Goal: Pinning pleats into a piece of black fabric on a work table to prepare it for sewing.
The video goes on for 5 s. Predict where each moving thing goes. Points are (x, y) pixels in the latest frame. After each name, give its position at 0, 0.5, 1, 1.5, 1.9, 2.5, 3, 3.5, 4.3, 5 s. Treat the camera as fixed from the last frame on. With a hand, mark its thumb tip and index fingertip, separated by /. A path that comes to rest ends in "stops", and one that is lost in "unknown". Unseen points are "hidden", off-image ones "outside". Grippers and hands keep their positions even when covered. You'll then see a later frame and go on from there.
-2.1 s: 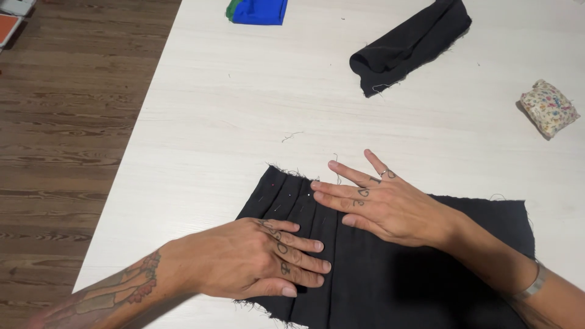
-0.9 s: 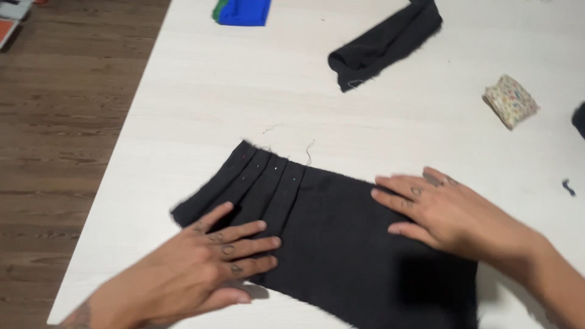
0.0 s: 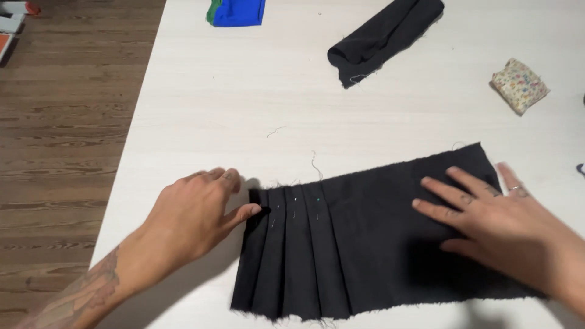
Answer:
pleated black fabric panel: (375, 238) (382, 231) (374, 238) (359, 241) (364, 240) (386, 240) (382, 240) (380, 244) (374, 246) (377, 240)
left hand: (262, 204)/(234, 196) (311, 197)/(309, 188) (312, 206)/(303, 198) (301, 209)/(291, 208) (322, 206)/(310, 204) (358, 191)/(371, 187) (357, 194)/(372, 185) (346, 194)/(348, 172) (347, 199)/(338, 173) (334, 287)/(360, 253)
right hand: (443, 241)/(412, 200) (337, 274)/(353, 268) (361, 258)/(336, 218) (361, 256)/(336, 216) (369, 258)/(343, 216) (374, 226)/(379, 218) (390, 194)/(384, 198) (384, 217)/(379, 219) (373, 234)/(361, 214) (367, 229)/(354, 205)

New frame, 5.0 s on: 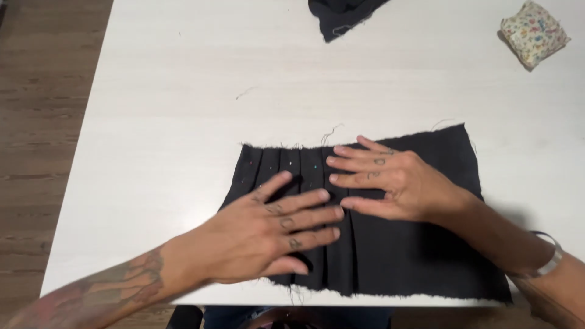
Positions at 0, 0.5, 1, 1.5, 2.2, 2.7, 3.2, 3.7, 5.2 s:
pleated black fabric panel: (356, 219) (351, 218) (342, 213) stops
left hand: (305, 275)/(336, 236) outside/(354, 317) (270, 214)/(299, 182) (301, 215)/(324, 189) (293, 200)/(311, 159) (295, 163)/(291, 145) (303, 194)/(325, 170) (303, 198)/(325, 172) (305, 200)/(329, 170)
right hand: (346, 208)/(331, 183) (344, 203)/(328, 181) (335, 200)/(320, 181) (342, 176)/(332, 171) (345, 166)/(334, 163) (342, 170)/(336, 170) (350, 156)/(342, 154) outside (561, 7)/(557, 3)

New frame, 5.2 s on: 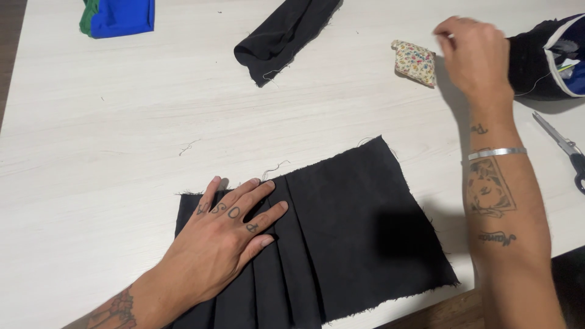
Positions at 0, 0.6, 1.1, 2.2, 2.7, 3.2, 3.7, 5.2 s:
floral pincushion: (414, 63) (415, 63) (415, 56) (416, 61) (412, 44) stops
red-headed sewing pin: hidden hidden hidden hidden (310, 143) (274, 175) (273, 180) (280, 204)
left hand: (268, 239)/(286, 204) (269, 240)/(286, 205) (268, 238)/(286, 205) (268, 238)/(285, 204) (270, 239)/(284, 205) (272, 251)/(288, 210) (273, 249)/(289, 210) (269, 243)/(284, 213)
right hand: (440, 40)/(436, 37) (432, 51)/(431, 54) (436, 51)/(440, 60) (446, 41)/(443, 49) (336, 138)/(336, 121) (284, 174)/(288, 182) (279, 171)/(287, 184) (283, 192)/(289, 205)

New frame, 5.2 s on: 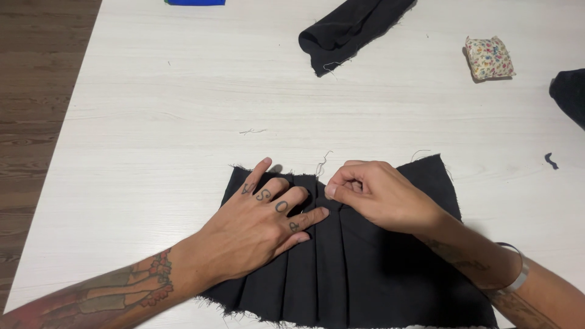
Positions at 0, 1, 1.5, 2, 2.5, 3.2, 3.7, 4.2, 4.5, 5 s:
pleated black fabric panel: (340, 249) (340, 249) (340, 249) (332, 244) (315, 252) (308, 254) (310, 253) (331, 252) stops
left hand: (306, 237)/(325, 210) (306, 238)/(328, 210) (306, 241)/(329, 210) (305, 205)/(302, 170) (293, 204)/(271, 174) (315, 216)/(292, 187) (322, 195)/(316, 200) (357, 183)/(356, 187) (368, 173)/(368, 174) (354, 183)/(365, 191)
right hand: (327, 189)/(330, 203) (335, 181)/(337, 185) (363, 185)/(343, 180) (375, 265)/(351, 221) (352, 304)/(324, 250) (342, 300)/(317, 249) (367, 296)/(340, 240) (374, 278)/(366, 235) (404, 235)/(392, 234) (392, 228)/(397, 226)

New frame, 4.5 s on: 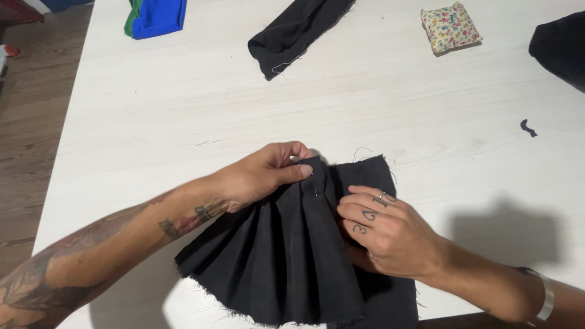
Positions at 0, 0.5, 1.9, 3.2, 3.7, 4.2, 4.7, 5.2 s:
pleated black fabric panel: (302, 242) (298, 244) (294, 245) (282, 246) (281, 245) (286, 241) (286, 246) (294, 239)
left hand: (310, 168)/(311, 169) (298, 180)/(309, 186) (298, 186)/(294, 172) (272, 191)/(268, 180) (280, 186)/(274, 178) (282, 172)/(274, 167) (282, 189)/(276, 173) (299, 174)/(290, 158)
right hand: (353, 225)/(341, 225) (334, 220)/(338, 217) (342, 204)/(327, 192) (335, 213)/(324, 201) (318, 264)/(294, 210) (322, 261)/(310, 215) (323, 262)/(308, 217) (331, 223)/(322, 200)

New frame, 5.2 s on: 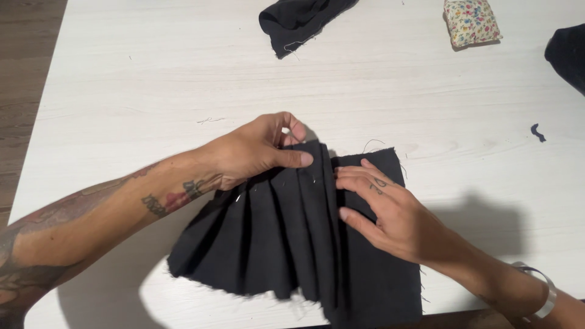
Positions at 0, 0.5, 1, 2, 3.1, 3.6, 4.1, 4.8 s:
pleated black fabric panel: (302, 227) (303, 233) (299, 231) (297, 233) (287, 236) (293, 235) (295, 238) (289, 247)
left hand: (309, 160)/(301, 142) (301, 179)/(297, 158) (304, 170)/(299, 152) (302, 175)/(298, 161) (266, 290)/(276, 229) (345, 307)/(328, 312) outside/(310, 313) (287, 261)/(314, 236)
right hand: (341, 213)/(333, 189) (347, 199)/(338, 180) (346, 205)/(328, 181) (342, 212)/(317, 185) (350, 209)/(321, 188) (349, 206)/(323, 183) (365, 201)/(323, 192) (349, 193)/(339, 177)

